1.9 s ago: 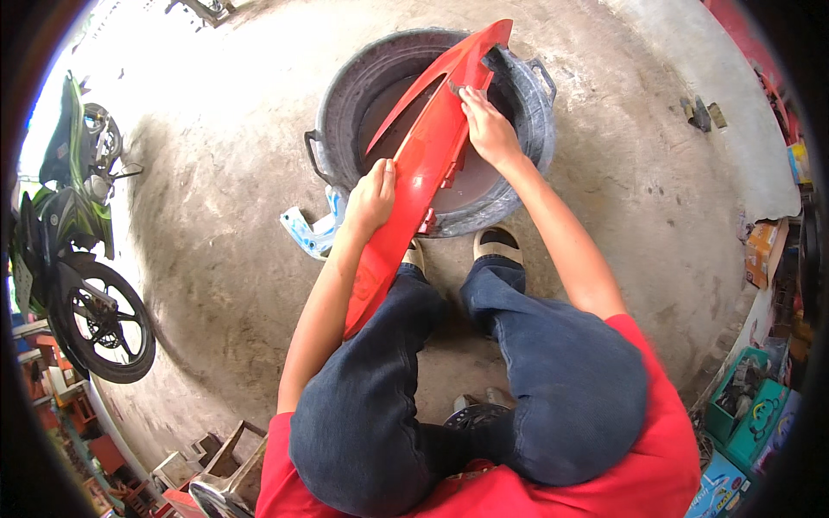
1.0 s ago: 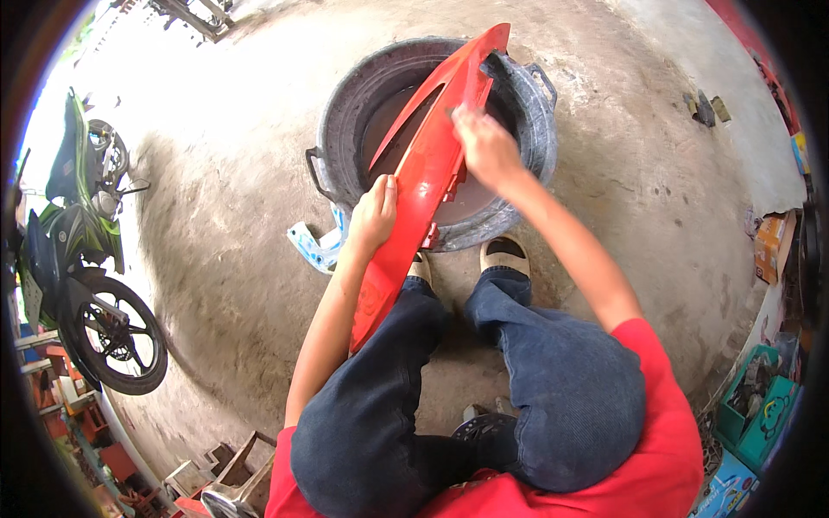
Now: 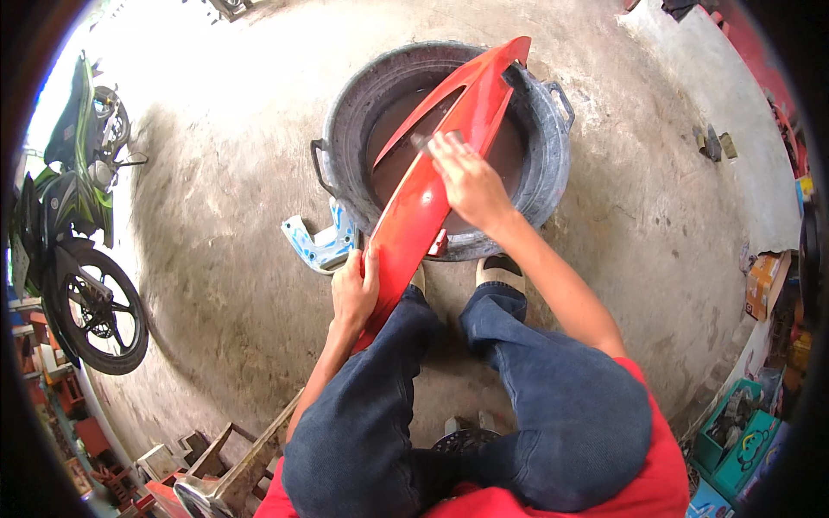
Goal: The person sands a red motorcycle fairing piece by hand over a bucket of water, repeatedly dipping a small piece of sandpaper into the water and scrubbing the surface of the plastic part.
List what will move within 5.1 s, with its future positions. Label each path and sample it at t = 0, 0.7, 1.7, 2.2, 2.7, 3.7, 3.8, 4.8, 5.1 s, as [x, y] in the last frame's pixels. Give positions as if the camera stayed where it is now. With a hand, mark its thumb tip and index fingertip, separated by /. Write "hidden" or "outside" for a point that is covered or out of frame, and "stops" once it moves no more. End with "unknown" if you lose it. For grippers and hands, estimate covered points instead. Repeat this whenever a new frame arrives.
red motorcycle fairing: [427, 188] [445, 143] [449, 142] [444, 147] [449, 130] [435, 142] [436, 144] [451, 124] [448, 130]
small piece of sandpaper: [427, 141] [431, 117] [455, 105] [450, 112] [447, 124] [442, 150] [451, 142] [391, 158] [393, 173]
left hand: [372, 250]/[363, 262] [407, 160]/[395, 182] [394, 171]/[404, 179] [394, 171]/[403, 179] [386, 173]/[394, 183] stops
right hand: [444, 166]/[438, 138] [447, 141]/[439, 115] [470, 135]/[463, 105] [459, 145]/[452, 114] [433, 181]/[411, 152] [449, 196]/[438, 164] [453, 190]/[444, 157] [433, 163]/[412, 138] [429, 180]/[408, 153]

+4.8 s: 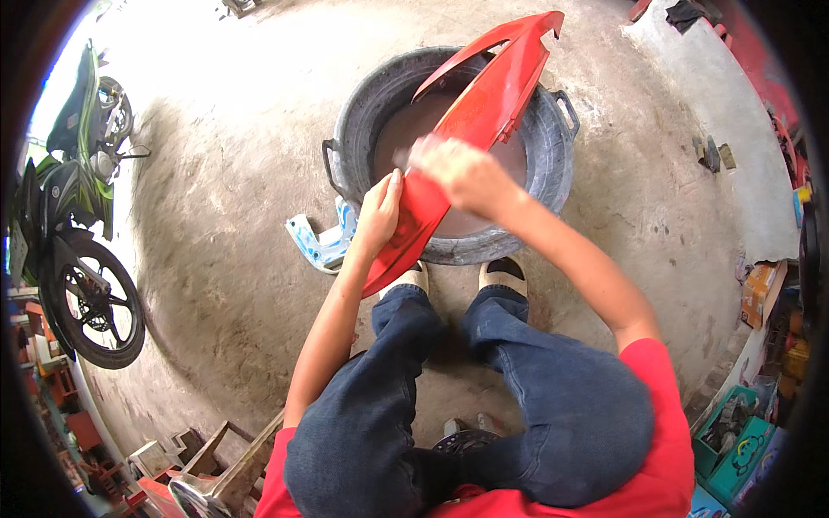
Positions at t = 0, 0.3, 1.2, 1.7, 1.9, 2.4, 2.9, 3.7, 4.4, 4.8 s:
red motorcycle fairing: [464, 127] [461, 133] [459, 135] [448, 135] [454, 145] [458, 143] [455, 132] [440, 123] [429, 141] [426, 139]
small piece of sandpaper: [404, 158] [406, 172] [447, 165] [451, 146] [415, 205] [473, 118] [444, 154] [411, 158] [402, 190] [396, 215]
left hand: [398, 174]/[405, 176] [398, 175]/[406, 179] [396, 174]/[403, 186] [399, 176]/[404, 176] [397, 175]/[404, 180] [402, 174]/[407, 184] [404, 172]/[403, 193] [393, 170]/[398, 186] [372, 171]/[396, 182] [375, 168]/[405, 176]
right hand: [445, 165]/[426, 139] [441, 182]/[421, 153] [470, 188]/[459, 157] [463, 184]/[453, 153] [442, 214]/[427, 184] [485, 151]/[476, 121] [461, 186]/[446, 158] [437, 176]/[418, 150] [424, 213]/[402, 186] [432, 227]/[418, 198]

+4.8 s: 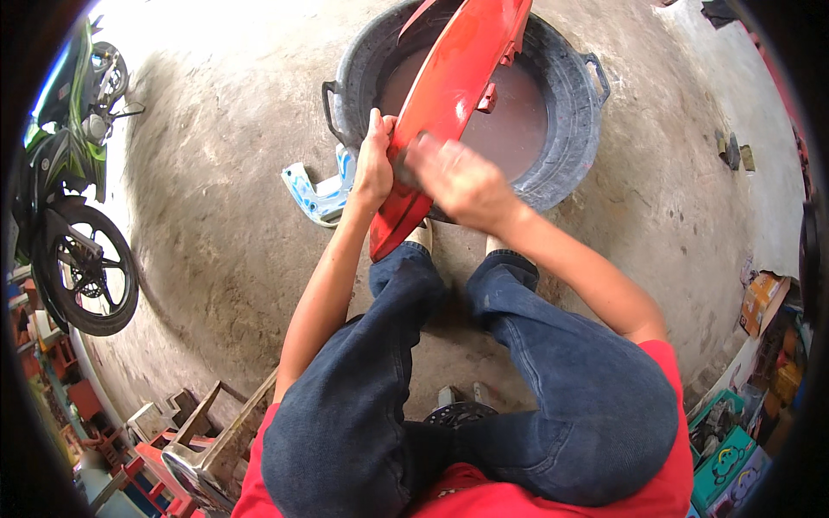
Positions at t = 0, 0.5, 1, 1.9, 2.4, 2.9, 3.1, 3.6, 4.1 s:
red motorcycle fairing: [447, 88] [456, 93] [463, 87] [462, 85] [465, 71] [470, 89] [463, 76] [472, 85] [462, 76]
small piece of sandpaper: [409, 166] [414, 183] [458, 120] [457, 109] [425, 99] [466, 28] [412, 113] [491, 45] [457, 98]
left hand: [389, 115]/[421, 125] [393, 116]/[423, 130] [398, 120]/[416, 123] [402, 122]/[415, 121] [410, 127]/[412, 133] [451, 141]/[425, 134] [447, 145]/[418, 137] [448, 142]/[422, 137] [437, 138]/[417, 136]
right hand: [448, 182]/[434, 150] [445, 206]/[428, 182] [467, 171]/[454, 137] [471, 154]/[457, 119] [453, 115]/[432, 86] [483, 64]/[465, 43] [455, 110]/[432, 90] [497, 83]/[482, 57] [475, 130]/[459, 103]

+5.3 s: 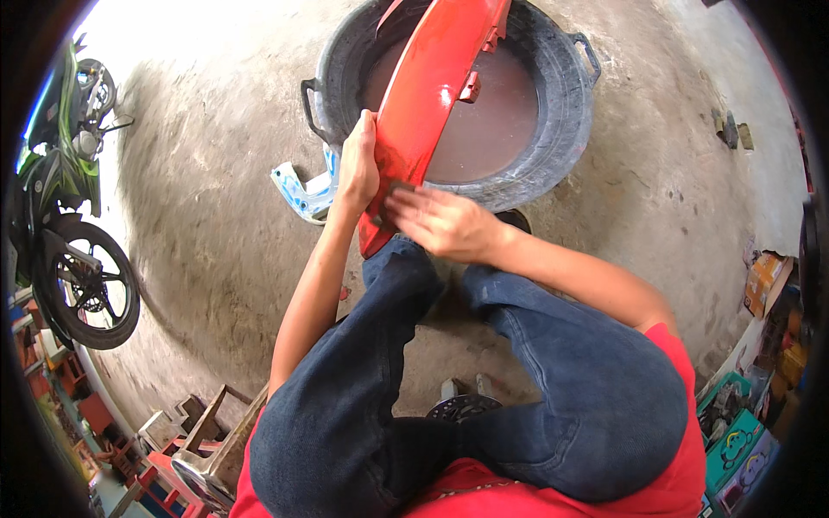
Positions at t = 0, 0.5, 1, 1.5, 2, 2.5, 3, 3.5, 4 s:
red motorcycle fairing: [422, 88] [424, 80] [430, 77] [427, 82] [426, 84] [436, 81] [422, 71] [435, 78] [442, 43]
small piece of sandpaper: [390, 201] [406, 132] [397, 139] [440, 55] [488, 145] [476, 137] [407, 87] [450, 30] [408, 65]
left hand: [366, 116]/[389, 121] [360, 115]/[392, 120] [364, 119]/[391, 124] [366, 118]/[390, 125] [367, 121]/[383, 121] [378, 117]/[388, 120] [381, 119]/[391, 124] [381, 122]/[388, 124] [406, 125]/[390, 129]
right hand: [420, 215]/[400, 198] [432, 169]/[413, 143] [430, 145]/[410, 121] [447, 95]/[439, 68] [497, 164]/[488, 147] [481, 141]/[476, 136] [460, 96]/[439, 64] [463, 71]/[443, 43] [439, 83]/[417, 58]

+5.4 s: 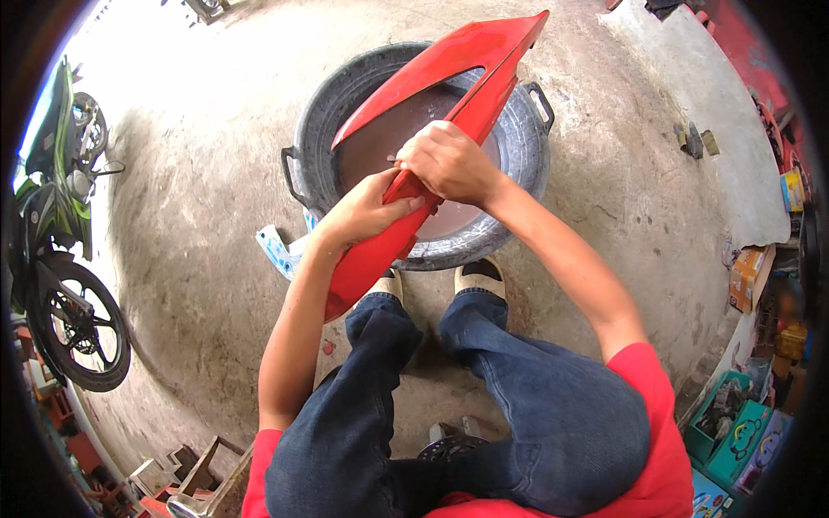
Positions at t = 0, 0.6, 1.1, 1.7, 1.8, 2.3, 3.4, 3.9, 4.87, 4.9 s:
red motorcycle fairing: [469, 119] [466, 117] [437, 181] [432, 122] [435, 124] [411, 123] [416, 135] [411, 149] [373, 171] [379, 168]
small piece of sandpaper: [395, 159] [412, 130] [421, 166] [517, 54] [495, 58] [435, 102] [490, 89] [475, 104] [392, 161] [412, 135]
left hand: [423, 204]/[418, 190] [402, 229]/[402, 201] [393, 252]/[391, 225] [389, 135]/[396, 112] [389, 139]/[403, 117] [342, 147]/[385, 126] [294, 148]/[342, 145] [353, 146]/[387, 141] [342, 155]/[387, 148] [341, 154]/[386, 147]
right hand: [410, 160]/[405, 152] [443, 149]/[424, 123] [431, 175]/[427, 165] [510, 89]/[504, 67] [476, 102]/[467, 72] [442, 141]/[424, 107] [490, 92]/[491, 92] [484, 107]/[493, 120] [403, 193]/[403, 139] [416, 174]/[422, 120]

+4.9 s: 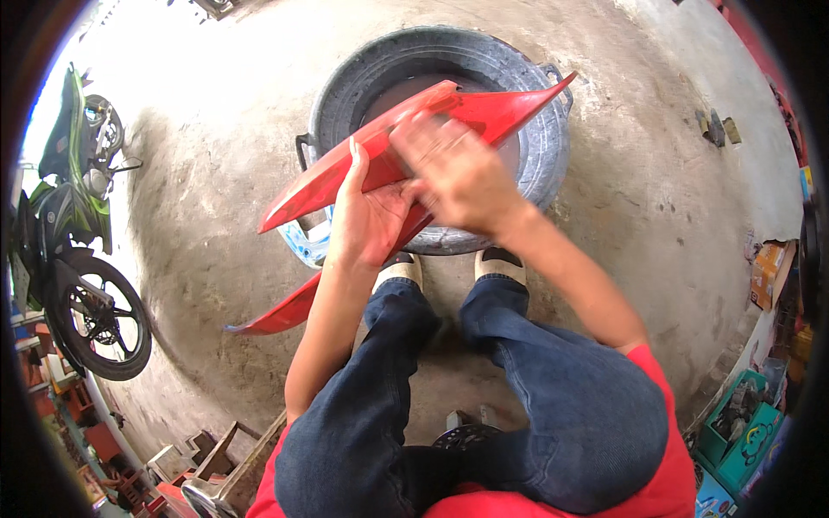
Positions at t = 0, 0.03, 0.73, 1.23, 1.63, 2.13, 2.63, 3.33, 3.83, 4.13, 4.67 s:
red motorcycle fairing: [386, 155] [391, 152] [424, 132] [402, 143] [400, 145] [389, 143] [391, 129] [374, 135] [359, 142] [360, 162] [361, 168]
small piece of sandpaper: [404, 145] [424, 118] [505, 73] [419, 153] [440, 121] [415, 115] [432, 43] [382, 126] [353, 104] [357, 131] [361, 122]
left hand: [353, 140]/[400, 132] [352, 139]/[399, 131] [339, 144]/[385, 137] [337, 148]/[389, 142] [337, 151]/[393, 145] [322, 144]/[383, 124] [327, 138]/[382, 116] [318, 141]/[375, 117] [349, 155]/[396, 124] [377, 163]/[411, 135] [393, 155]/[409, 129]
right hand: [416, 177]/[415, 122] [430, 157]/[434, 103] [461, 134]/[486, 75] [432, 192]/[433, 127] [442, 179]/[435, 113] [433, 146]/[420, 100] [440, 104]/[422, 75] [437, 133]/[413, 102] [415, 134]/[387, 100] [420, 125]/[397, 95] [398, 152]/[369, 126]

